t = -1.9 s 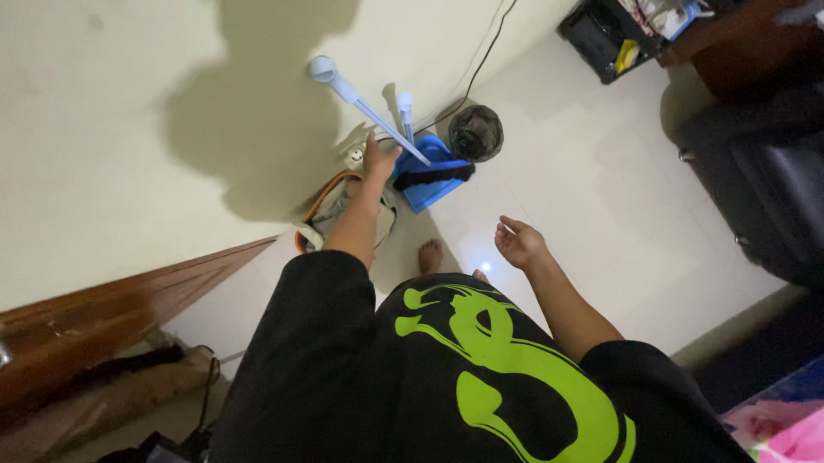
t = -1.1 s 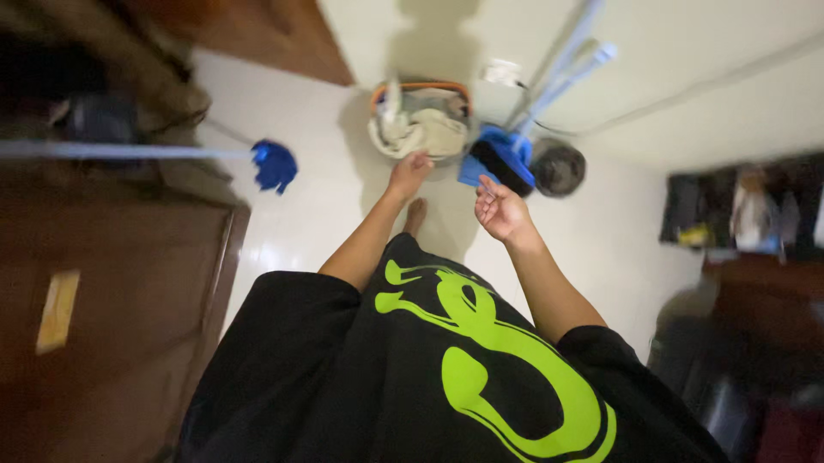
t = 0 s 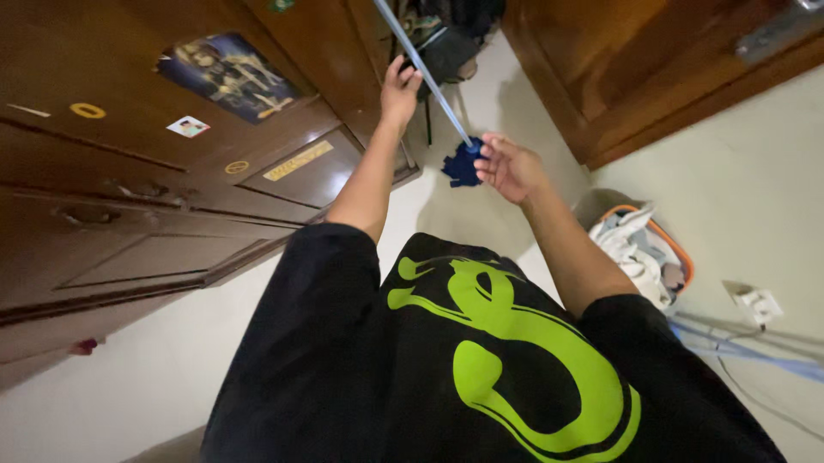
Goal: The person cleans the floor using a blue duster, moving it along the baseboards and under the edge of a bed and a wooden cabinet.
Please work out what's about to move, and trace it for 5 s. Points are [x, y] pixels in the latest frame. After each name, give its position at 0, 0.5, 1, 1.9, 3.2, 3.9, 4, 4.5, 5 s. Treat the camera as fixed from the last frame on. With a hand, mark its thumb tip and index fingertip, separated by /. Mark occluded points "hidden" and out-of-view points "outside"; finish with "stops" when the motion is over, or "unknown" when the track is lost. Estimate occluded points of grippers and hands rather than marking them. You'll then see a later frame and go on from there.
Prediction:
blue mop with light blue handle: [431, 84] [421, 74] [416, 78] [407, 178] [256, 283] [195, 299] [187, 301] [132, 336] [90, 351]
left hand: [422, 66]/[403, 46] [409, 6]/[372, 1] outside [391, 146]/[380, 146] [277, 268]/[272, 258] [202, 294]/[184, 287] [197, 300]/[172, 298] [153, 350]/[132, 353] [95, 395]/[79, 400]
right hand: [497, 139]/[488, 140] [489, 34]/[477, 35] outside [358, 137]/[368, 122] [283, 277]/[270, 291] [201, 282]/[200, 299] [198, 280]/[195, 297] [131, 334]/[128, 345] [69, 359]/[68, 372]

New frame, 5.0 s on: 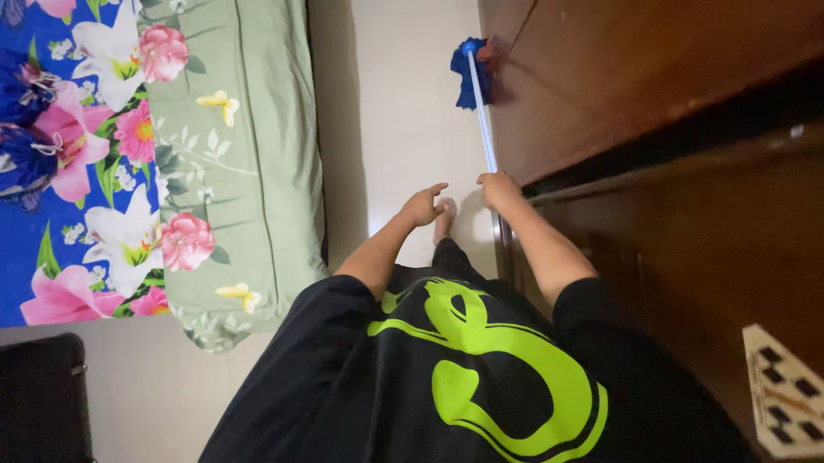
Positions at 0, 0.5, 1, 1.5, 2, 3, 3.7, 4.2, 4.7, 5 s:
blue mop with light blue handle: [482, 116] [479, 12] outside outside outside outside outside outside outside outside
left hand: [445, 209]/[445, 183] [453, 112]/[449, 92] [458, 49]/[454, 33] outside outside outside outside outside outside outside
right hand: [494, 200]/[479, 182] [494, 97]/[484, 92] [481, 27]/[470, 27] outside outside outside outside outside outside outside

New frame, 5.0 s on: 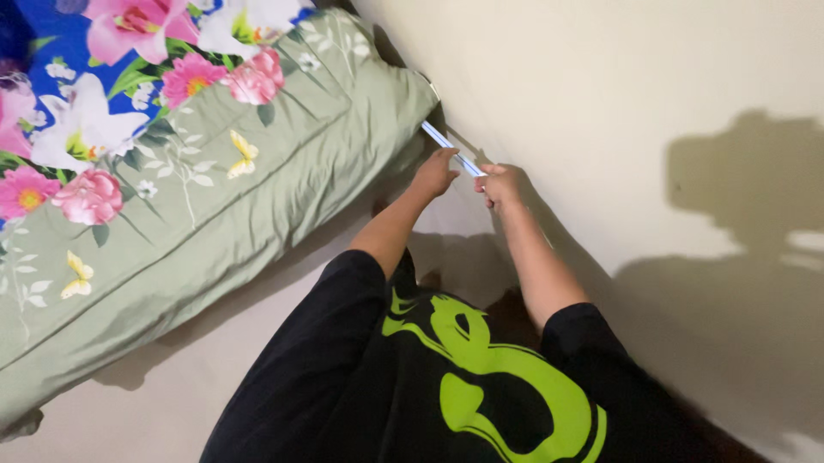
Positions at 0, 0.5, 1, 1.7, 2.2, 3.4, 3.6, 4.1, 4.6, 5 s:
blue mop with light blue handle: [445, 143] [393, 45] outside outside outside [368, 8] [402, 43] [481, 167] [517, 248] [450, 263]
left hand: [456, 174]/[455, 150] [393, 87]/[388, 63] [337, 29]/[328, 13] outside outside [410, 53]/[391, 26] [438, 77]/[414, 52] [483, 174]/[465, 151] [522, 247]/[513, 230] [461, 253]/[454, 251]
right hand: [478, 180]/[481, 166] [418, 70]/[422, 61] [361, 9]/[363, 0] outside outside [427, 36]/[416, 27] [454, 69]/[443, 63] [529, 206]/[517, 196] [593, 296]/[592, 274] [522, 284]/[504, 267]

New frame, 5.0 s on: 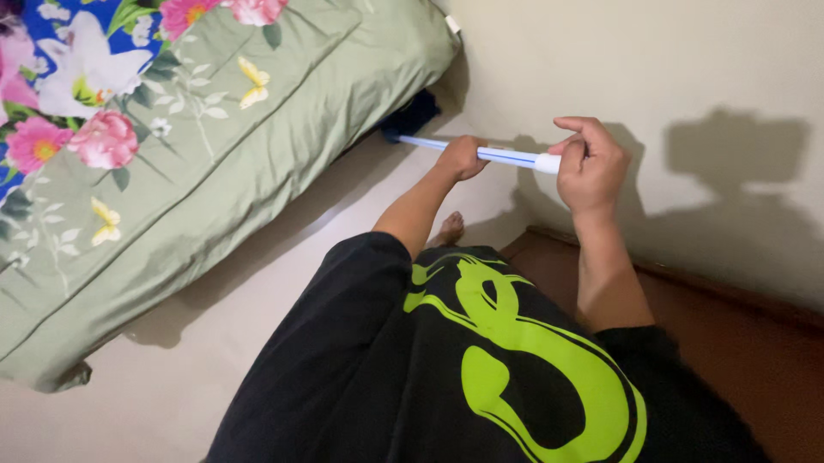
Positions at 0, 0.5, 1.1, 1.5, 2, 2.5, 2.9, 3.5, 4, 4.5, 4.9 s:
blue mop with light blue handle: [489, 153] [325, 235] [398, 186] [445, 187] [374, 224] [329, 244] [454, 191] [447, 255] [335, 293] [409, 259] [451, 280]
left hand: [494, 156]/[487, 156] [378, 225]/[378, 224] [459, 199]/[451, 199] [483, 222]/[486, 213] [433, 234]/[430, 228] [374, 245]/[383, 232] [492, 216]/[498, 215] [487, 281]/[483, 275] [382, 294]/[387, 288] [440, 258]/[455, 256] [470, 292]/[475, 284]
right hand: [580, 138]/[561, 121] [428, 185]/[420, 178] [475, 235]/[474, 255] [497, 261]/[489, 274] [499, 215]/[489, 232] [443, 220]/[446, 235] [538, 284]/[535, 301] [564, 342]/[548, 358] [447, 295]/[443, 306] [448, 360]/[444, 371] [445, 379]/[442, 396]

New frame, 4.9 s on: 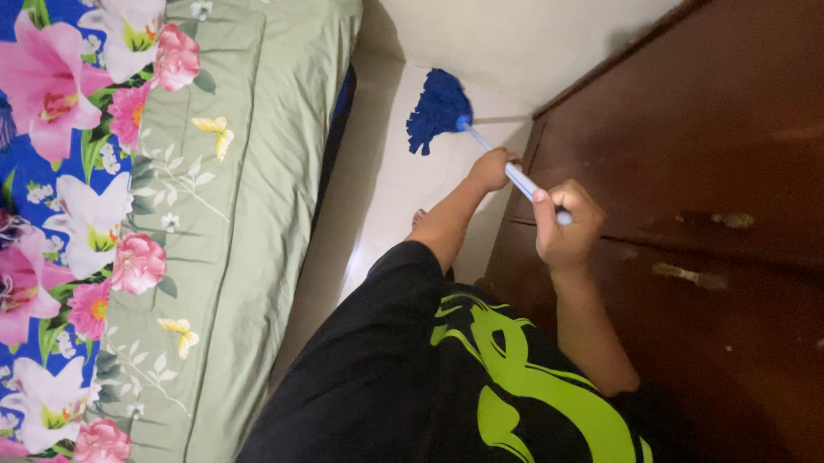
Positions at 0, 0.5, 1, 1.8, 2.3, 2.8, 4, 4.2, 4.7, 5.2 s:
blue mop with light blue handle: [487, 144] [467, 216] [370, 280] [416, 159] [358, 244] [332, 298] [427, 255] [393, 285] [344, 321] [456, 195]
left hand: [516, 167]/[516, 159] [475, 214]/[474, 208] [398, 249]/[396, 242] [469, 183]/[458, 174] [423, 238]/[415, 234] [376, 280]/[382, 262] [484, 271]/[469, 266] [454, 292]/[447, 284] [396, 302]/[391, 301] [489, 206]/[481, 207]
right hand: [541, 189]/[550, 209] [550, 190]/[554, 214] [453, 216]/[459, 232] [458, 220]/[460, 229] [450, 215]/[458, 238] [405, 264]/[420, 277] [518, 302]/[513, 325] [506, 297]/[506, 322] [433, 298]/[435, 310] [463, 288]/[487, 296]

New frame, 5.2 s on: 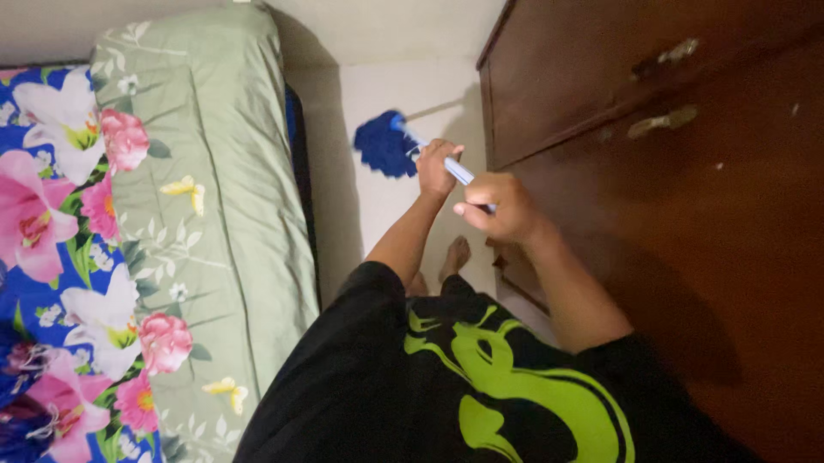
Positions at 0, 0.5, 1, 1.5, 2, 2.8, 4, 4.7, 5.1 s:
blue mop with light blue handle: [422, 141] [474, 123] [429, 215] [376, 281] [429, 155] [488, 279] [443, 204] [489, 142] [502, 181]
left hand: [460, 148]/[454, 153] [512, 163]/[506, 157] [479, 212]/[476, 214] [416, 245]/[416, 254] [456, 159]/[449, 162] [531, 299]/[512, 304] [459, 251]/[458, 245] [498, 190]/[500, 169] [498, 240]/[507, 229]
right hand: [458, 213]/[483, 212] [512, 182]/[517, 199] [527, 175]/[520, 188] [454, 232]/[458, 243] [439, 232]/[451, 236] [566, 349]/[560, 353] [430, 322]/[437, 328] [485, 233]/[486, 232] [502, 298]/[504, 297]

